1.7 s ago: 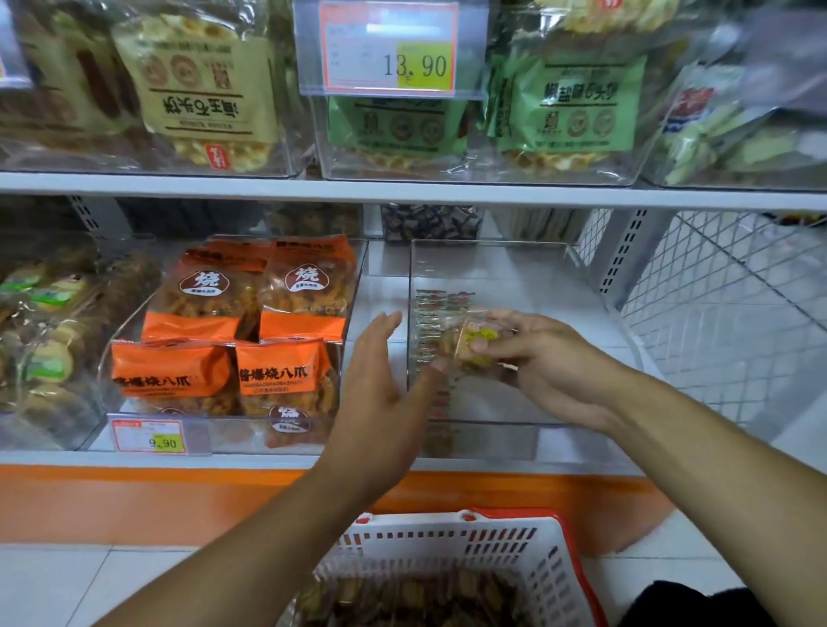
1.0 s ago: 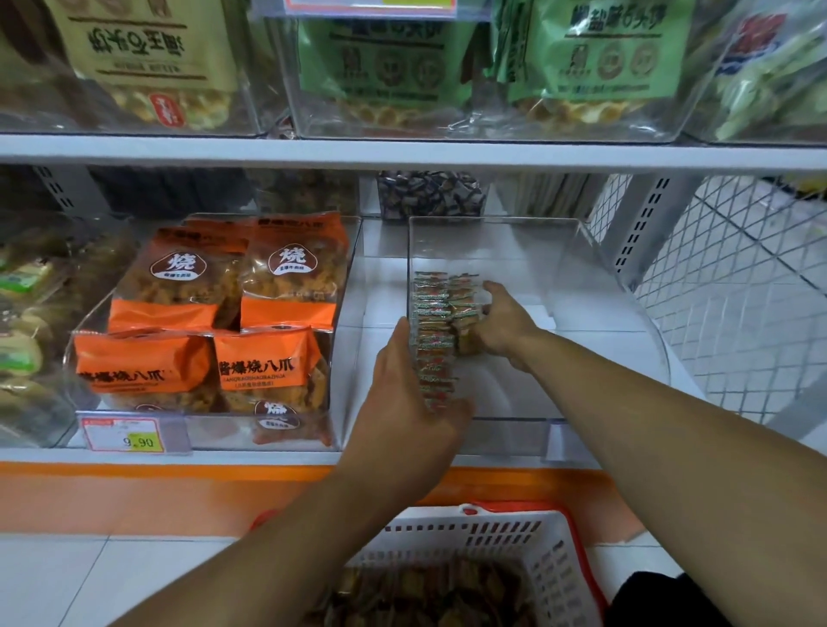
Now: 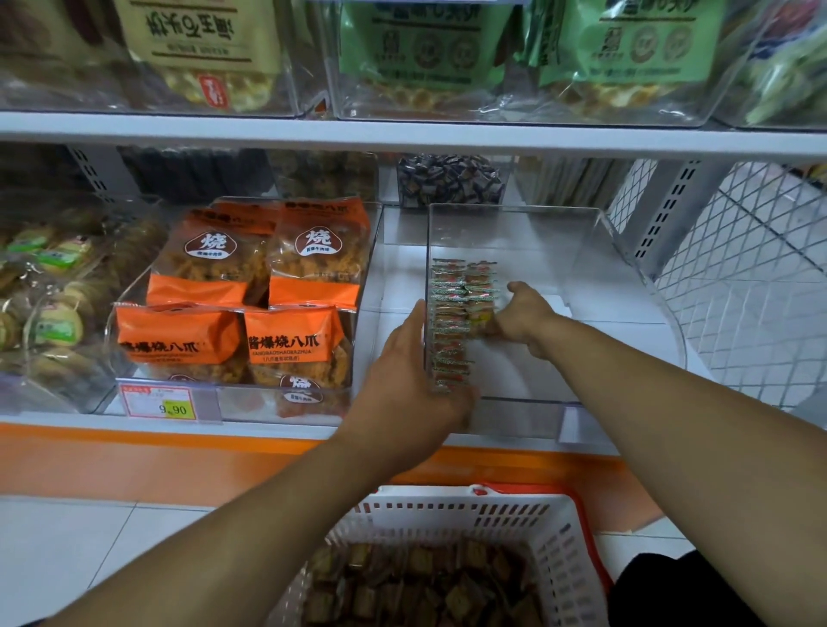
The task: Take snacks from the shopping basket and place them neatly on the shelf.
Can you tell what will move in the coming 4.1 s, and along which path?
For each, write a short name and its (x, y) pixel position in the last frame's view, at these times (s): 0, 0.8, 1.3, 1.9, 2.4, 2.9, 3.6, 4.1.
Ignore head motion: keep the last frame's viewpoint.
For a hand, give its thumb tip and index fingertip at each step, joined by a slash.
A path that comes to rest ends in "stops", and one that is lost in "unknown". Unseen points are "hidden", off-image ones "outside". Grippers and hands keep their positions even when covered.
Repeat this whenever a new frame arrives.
small wrapped snack cakes: hidden hidden hidden outside outside (391, 584) (425, 415) (428, 422)
small wrapped snack cakes: hidden hidden hidden outside outside outside (474, 346) (471, 349)
right hand: (470, 328)/(510, 287) outside outside outside outside outside (478, 350)/(479, 305) (461, 363)/(473, 300)

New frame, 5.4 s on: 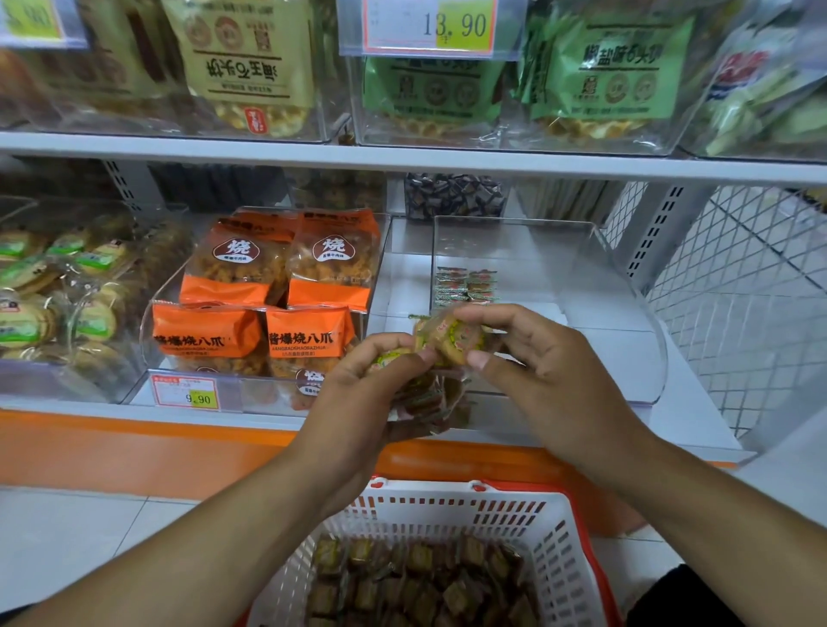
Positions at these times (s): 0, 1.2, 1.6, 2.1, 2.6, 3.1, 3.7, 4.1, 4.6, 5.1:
small wrapped snack cakes: (420, 385) (425, 352) (429, 364) (414, 351) (442, 352) (467, 378) (454, 360) (458, 348) (482, 356) (482, 362)
small wrapped snack cakes: (455, 339) (484, 329) (476, 349) (476, 347) (519, 328) (488, 336) (484, 326) stops
left hand: (440, 357)/(428, 352) (440, 368)/(425, 335) (426, 359)/(430, 338) (426, 346)/(419, 322) (433, 336)/(411, 290) (457, 356)/(422, 322) (441, 345)/(405, 309) (446, 338)/(409, 287) (468, 385)/(464, 336) (474, 393)/(473, 319)
right hand: (467, 357)/(449, 316) (487, 333)/(451, 335) (476, 351)/(437, 358) (482, 348)/(442, 331) (510, 349)/(502, 326) (491, 356)/(495, 302) (486, 321)/(494, 264) (457, 368)/(441, 323) (504, 364)/(498, 340) (500, 365)/(501, 301)

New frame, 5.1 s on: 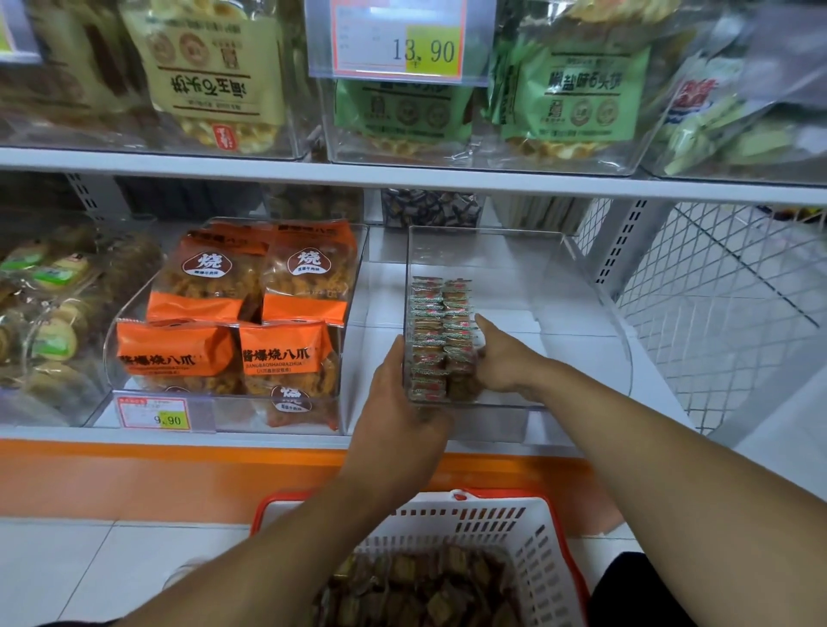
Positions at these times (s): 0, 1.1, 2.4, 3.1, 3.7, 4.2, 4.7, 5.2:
small wrapped snack cakes: hidden hidden outside (407, 429) (410, 395) (386, 383) (378, 377) (374, 365)
small wrapped snack cakes: hidden hidden outside (445, 372) (463, 338) (444, 351) (438, 351) (465, 348)
left hand: (452, 406)/(449, 334) outside outside (442, 465)/(466, 435) (441, 391)/(450, 380) (433, 361)/(443, 349) (407, 333)/(431, 328) (407, 333)/(416, 328)
right hand: (478, 374)/(478, 310) outside outside (418, 368)/(428, 338) (480, 307)/(458, 314) (455, 334)/(413, 353) (447, 356)/(433, 345) (492, 367)/(486, 311)

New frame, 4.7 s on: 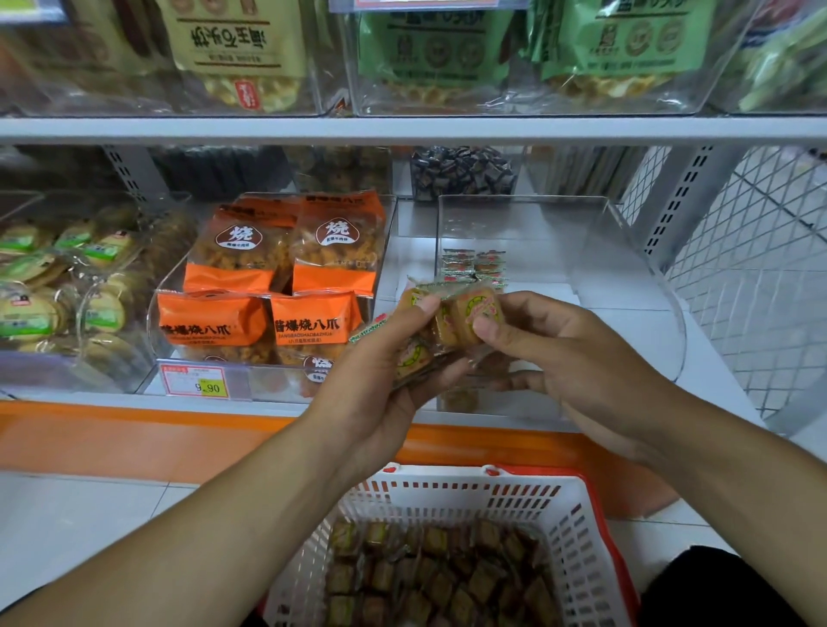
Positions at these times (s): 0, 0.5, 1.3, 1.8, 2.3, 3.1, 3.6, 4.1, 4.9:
small wrapped snack cakes: (407, 344) (404, 333) (427, 362) (422, 362) (417, 354) (419, 350) (430, 369) (416, 366) (437, 377)
small wrapped snack cakes: (470, 317) (499, 313) (499, 342) (522, 352) (497, 355) (551, 297) (507, 376) (503, 361) (507, 328)
left hand: (438, 298)/(463, 294) (437, 298)/(446, 296) (447, 319)/(478, 310) (448, 318)/(466, 328) (468, 338)/(473, 324) (464, 336)/(434, 304) (471, 352)/(443, 328) (399, 297)/(447, 326) (438, 313)/(473, 345)
right hand: (480, 322)/(465, 312) (530, 333)/(522, 275) (523, 358)/(484, 307) (527, 381)/(504, 335) (507, 382)/(491, 337) (542, 318)/(551, 272) (527, 381)/(499, 363) (511, 336)/(529, 351) (516, 332)/(521, 311)

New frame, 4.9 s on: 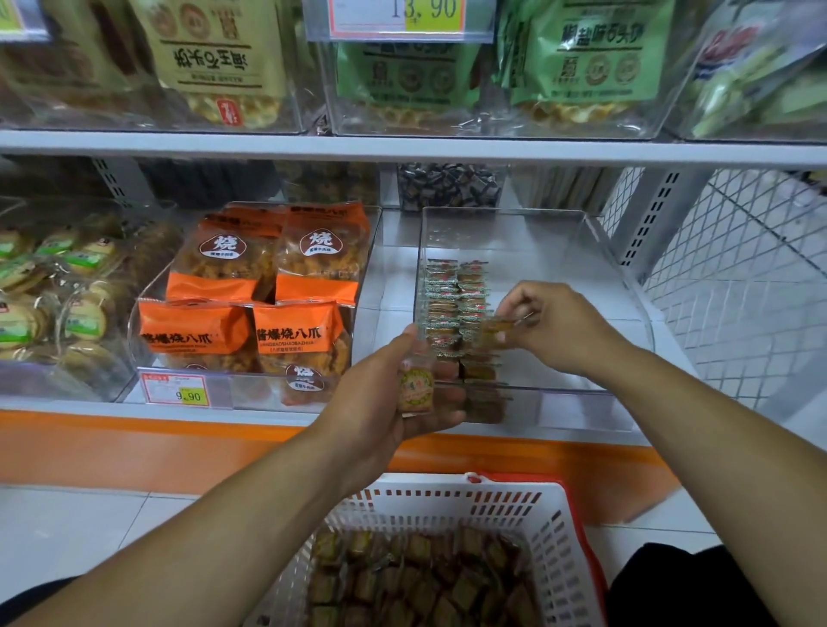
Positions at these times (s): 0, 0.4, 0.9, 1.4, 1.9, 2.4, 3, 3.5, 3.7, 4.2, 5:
small wrapped snack cakes: (415, 385) (414, 389) (415, 388) (421, 380) (435, 375) (506, 276) (500, 283) stops
small wrapped snack cakes: (486, 337) (481, 358) (481, 353) (482, 364) (484, 370) (481, 396) stops
left hand: (416, 323)/(450, 354) (418, 329)/(439, 350) (416, 330)/(439, 352) (405, 338)/(441, 346) (421, 319)/(468, 355) (481, 306)/(488, 313) (542, 405)/(489, 323) (535, 401)/(489, 316) (532, 398)/(491, 309) outside/(395, 602) (382, 622)/(376, 559)
right hand: (495, 341)/(499, 321) (480, 350)/(485, 339) (482, 349)/(494, 343) (502, 363)/(486, 378) (507, 354)/(497, 371) (496, 283)/(508, 268) (519, 278)/(516, 267) (511, 290)/(501, 276) (531, 265)/(513, 240) (431, 532)/(427, 531) (427, 584)/(400, 533)

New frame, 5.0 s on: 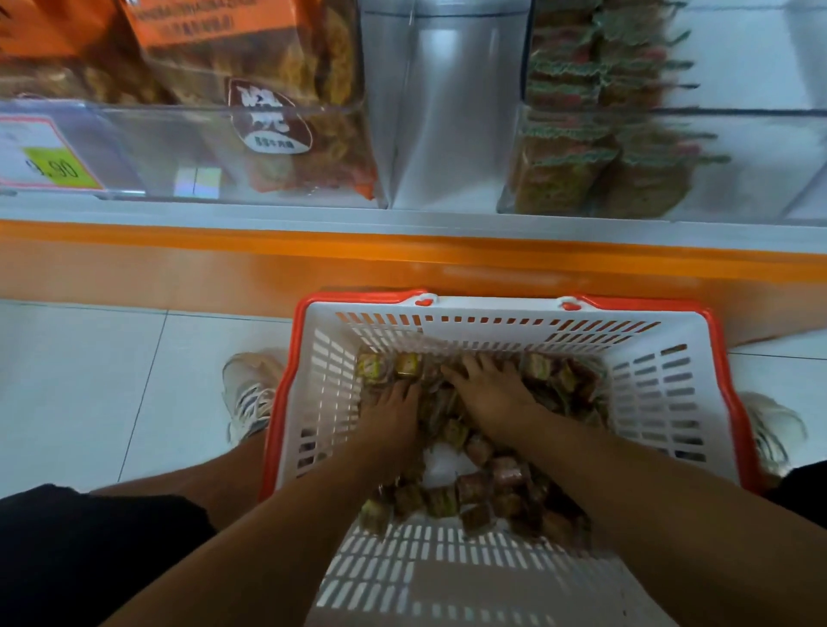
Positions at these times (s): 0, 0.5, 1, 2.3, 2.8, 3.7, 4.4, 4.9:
small wrapped snack cakes: hidden (430, 412) (451, 407) (657, 169) (658, 55) outside outside hidden
small wrapped snack cake: hidden (467, 392) (488, 408) outside outside hidden hidden hidden
left hand: (427, 436)/(418, 379) (436, 440)/(448, 393) (444, 425)/(445, 415) unknown
right hand: (476, 404)/(445, 355) (473, 405)/(463, 384) (481, 434)/(486, 412) (823, 358)/(711, 281) outside unknown

